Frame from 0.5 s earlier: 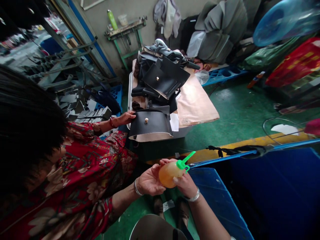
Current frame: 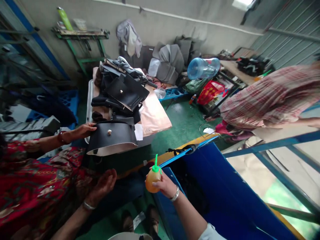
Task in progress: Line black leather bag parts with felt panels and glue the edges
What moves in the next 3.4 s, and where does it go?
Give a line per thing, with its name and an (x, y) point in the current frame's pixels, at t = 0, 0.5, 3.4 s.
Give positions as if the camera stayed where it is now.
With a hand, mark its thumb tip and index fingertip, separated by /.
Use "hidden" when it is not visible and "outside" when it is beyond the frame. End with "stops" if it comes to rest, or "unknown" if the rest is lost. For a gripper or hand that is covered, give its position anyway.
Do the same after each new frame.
amber glue bottle with green nozzle: (154, 179) (165, 174) (126, 161)
left hand: (107, 177)/(107, 173) (104, 178)/(107, 177) (113, 188)/(110, 188)
right hand: (153, 185)/(151, 170) (164, 185)/(161, 167) (124, 161)/(133, 154)

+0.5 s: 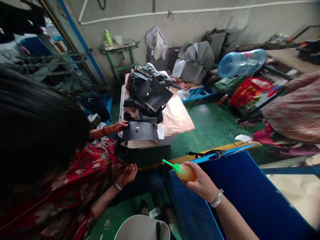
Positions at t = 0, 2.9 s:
amber glue bottle with green nozzle: (186, 173) (148, 156)
left hand: (131, 167)/(134, 166) (137, 178)/(134, 177)
right hand: (184, 182)/(182, 166) (147, 156)/(155, 152)

